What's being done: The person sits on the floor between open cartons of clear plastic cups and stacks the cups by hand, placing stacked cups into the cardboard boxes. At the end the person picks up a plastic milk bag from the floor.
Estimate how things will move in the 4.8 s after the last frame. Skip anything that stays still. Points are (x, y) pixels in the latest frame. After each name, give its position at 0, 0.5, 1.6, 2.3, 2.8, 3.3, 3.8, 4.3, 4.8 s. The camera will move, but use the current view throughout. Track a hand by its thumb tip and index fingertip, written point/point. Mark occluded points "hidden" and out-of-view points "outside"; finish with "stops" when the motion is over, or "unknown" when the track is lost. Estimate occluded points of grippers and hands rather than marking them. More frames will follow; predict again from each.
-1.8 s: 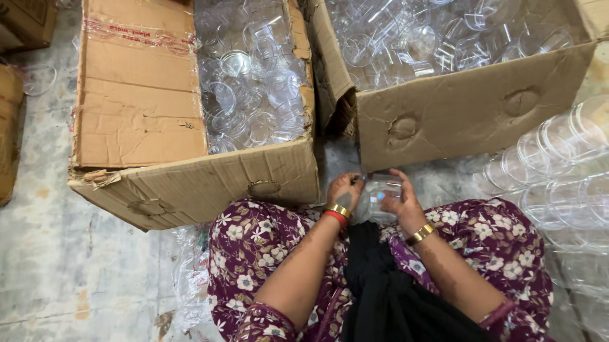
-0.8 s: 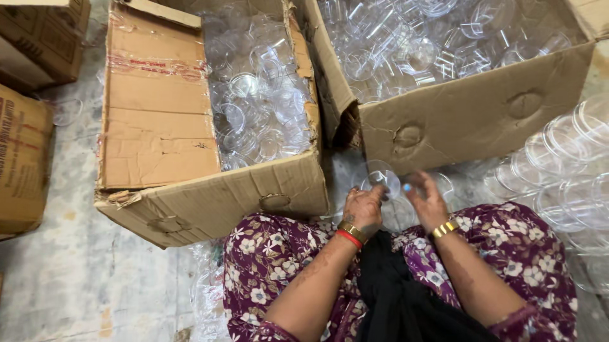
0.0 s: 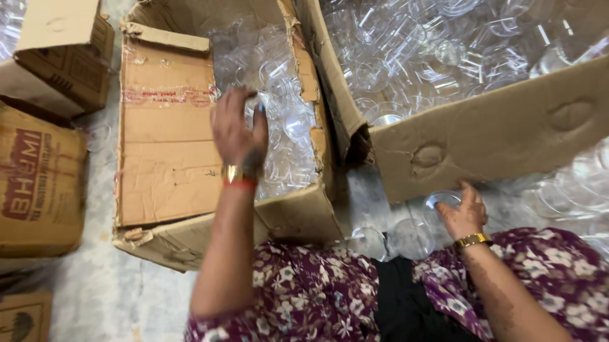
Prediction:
clear plastic cup: (443, 206) (443, 206) (437, 206) (422, 215) (423, 207) (434, 195) (424, 198) (410, 212) (424, 197)
left hand: (259, 110)/(251, 94) (278, 110)/(291, 80) (256, 93)/(247, 70) (372, 217)/(369, 206) (383, 208)/(376, 199) (365, 202)/(362, 200) (392, 210)/(382, 196) (396, 226)/(394, 213) (382, 198)/(367, 172)
right hand: (438, 206)/(463, 181) (428, 218)/(453, 190) (427, 210)/(448, 188) (445, 216)/(413, 191) (445, 209)/(428, 178) (462, 194)/(438, 172) (448, 196)/(424, 172) (426, 204)/(399, 188) (461, 190)/(433, 174)

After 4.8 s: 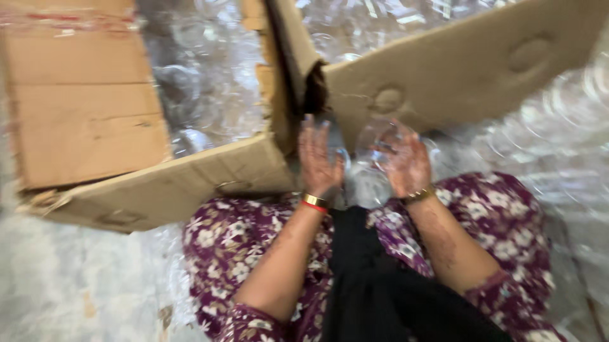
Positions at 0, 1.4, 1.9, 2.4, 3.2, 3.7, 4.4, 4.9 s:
clear plastic cup: (383, 144) (366, 156) (367, 158) (373, 160) (406, 146) (400, 150) (386, 154) (382, 154)
left hand: (341, 148)/(324, 120) (210, 109)/(212, 96) (211, 105)/(214, 93) (202, 91)/(205, 71) (326, 172)/(320, 148) (348, 187)/(331, 158) (347, 169)/(333, 148) (347, 180)/(328, 155)
right hand: (419, 137)/(393, 121) (390, 149)/(371, 136) (385, 152)/(369, 140) (383, 151)/(372, 137) (443, 140)/(421, 127) (435, 140)/(411, 131) (406, 143)/(390, 141) (405, 142)/(392, 139)

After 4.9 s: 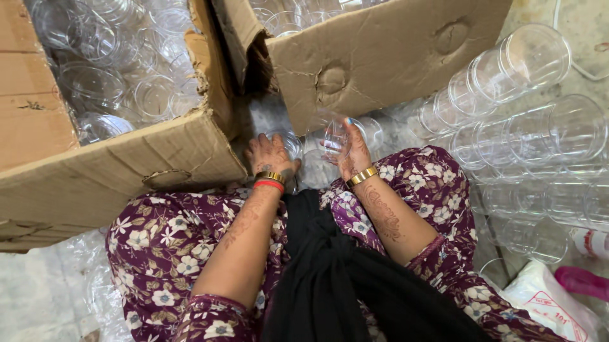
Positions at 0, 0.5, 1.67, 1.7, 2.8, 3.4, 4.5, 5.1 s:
clear plastic cup: (330, 136) (326, 140) (322, 139) (322, 139) (323, 137) (319, 144) (528, 144) outside
clear round plastic lid: (285, 148) (297, 143) (302, 145) (302, 145) (303, 143) (311, 141) (557, 138) outside
left hand: (298, 164)/(277, 139) (314, 168)/(285, 121) (309, 156)/(294, 128) (308, 155)/(294, 128) (314, 159)/(296, 123) (321, 174)/(300, 122) (287, 138)/(280, 127) (305, 178)/(315, 164)
right hand: (351, 122)/(338, 121) (349, 125)/(335, 119) (330, 137)/(327, 112) (330, 137)/(327, 112) (332, 134)/(330, 110) (311, 153)/(327, 112) (458, 149)/(537, 137) (548, 133)/outside

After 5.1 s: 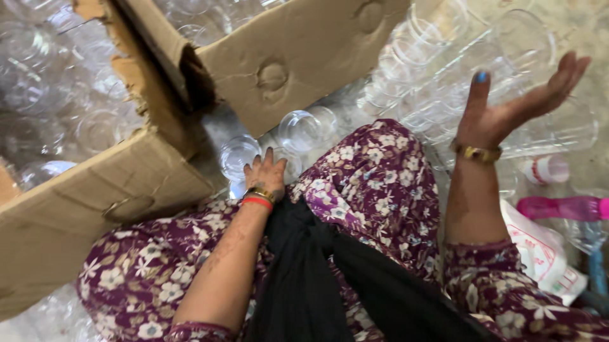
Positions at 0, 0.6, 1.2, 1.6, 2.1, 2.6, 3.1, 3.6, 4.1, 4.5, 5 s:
clear plastic cup: (300, 131) (301, 132) (309, 126) (324, 137) (294, 151) (289, 149) (289, 134) (283, 140) (283, 146) (266, 145) (287, 161)
clear round plastic lid: (240, 155) (240, 155) (240, 155) (240, 155) (249, 150) (266, 150) (270, 140) (265, 143) (274, 147) (267, 139) (285, 158)
left hand: (277, 177)/(284, 162) (252, 156)/(250, 153) (263, 163)/(253, 144) (281, 189)/(280, 151) (273, 170)/(238, 132) (282, 167)/(252, 133) (279, 161)/(251, 130) (282, 164)/(250, 128) (288, 174)/(264, 124) (280, 157)/(246, 120) (255, 153)/(260, 139)
right hand: (474, 78)/(566, 64) (314, 153)/(312, 141) (338, 120)/(320, 99) (350, 101)/(317, 99) (320, 113)/(293, 121) (316, 125)/(289, 114) (299, 135)/(290, 108) (294, 140)/(284, 114) (293, 142)/(282, 122) (279, 147)/(277, 123) (288, 193)/(297, 146)

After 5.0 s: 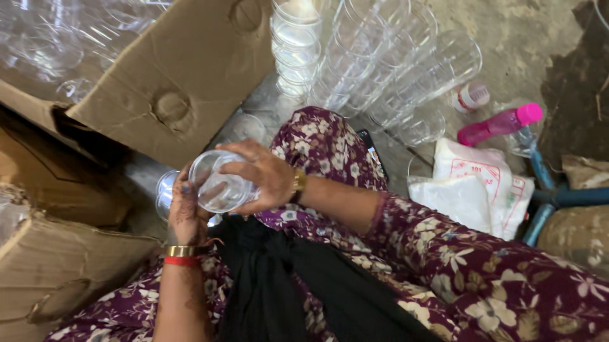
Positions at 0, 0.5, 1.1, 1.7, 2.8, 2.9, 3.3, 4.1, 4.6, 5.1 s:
clear plastic cup: (224, 181) (459, 18) (447, 14) hidden hidden hidden hidden hidden hidden hidden
clear plastic cup: (227, 186) (227, 186) (227, 186) (227, 186) (216, 174) (215, 176) (212, 170) (210, 173) (191, 186) (230, 171)
clear round plastic lid: (219, 180) (466, 6) (450, 6) hidden hidden hidden hidden hidden hidden hidden
clear round plastic lid: (171, 193) (171, 193) (179, 190) (154, 193) (180, 181) (179, 181) (176, 177) (181, 176) (184, 182) (219, 167)
left hand: (189, 186)/(193, 169) (218, 216)/(186, 186) (195, 206)/(175, 184) (162, 186)/(132, 170) (211, 196)/(173, 164) (215, 197)/(173, 164) (206, 194)/(166, 160) (211, 193)/(171, 163) (170, 172)/(166, 173) (163, 187)/(172, 173)
right hand: (235, 213)/(222, 166) (432, 33)/(495, 8) (428, 37)/outside (231, 203)/(207, 164) (229, 167)/(204, 147) (230, 166)/(203, 148) (225, 157)/(201, 143) (220, 162)/(197, 148) (211, 166)/(203, 151) (243, 203)/(231, 154)

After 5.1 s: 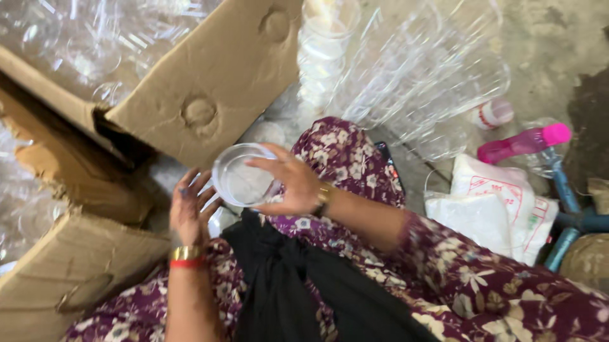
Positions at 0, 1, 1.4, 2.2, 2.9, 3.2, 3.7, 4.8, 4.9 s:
clear plastic cup: (268, 136) (268, 136) (268, 136) (260, 156) (227, 169) (227, 164) (235, 158) stops
clear round plastic lid: hidden (207, 187) (204, 184) (224, 193) (208, 180) (210, 173) (219, 169) stops
left hand: (184, 189)/(193, 176) (213, 194)/(210, 189) (233, 178)/(225, 182) (246, 207)/(225, 180) (209, 180)/(195, 162) (218, 180)/(201, 158) (232, 172)/(206, 151) stops
right hand: (261, 210)/(252, 161) (492, 77)/(528, 66) (260, 143)/(256, 115) (259, 182)/(254, 139) (243, 164)/(224, 144) (244, 159)/(228, 141) (247, 154)/(227, 136) (246, 140)/(233, 139) (247, 141)/(233, 139)

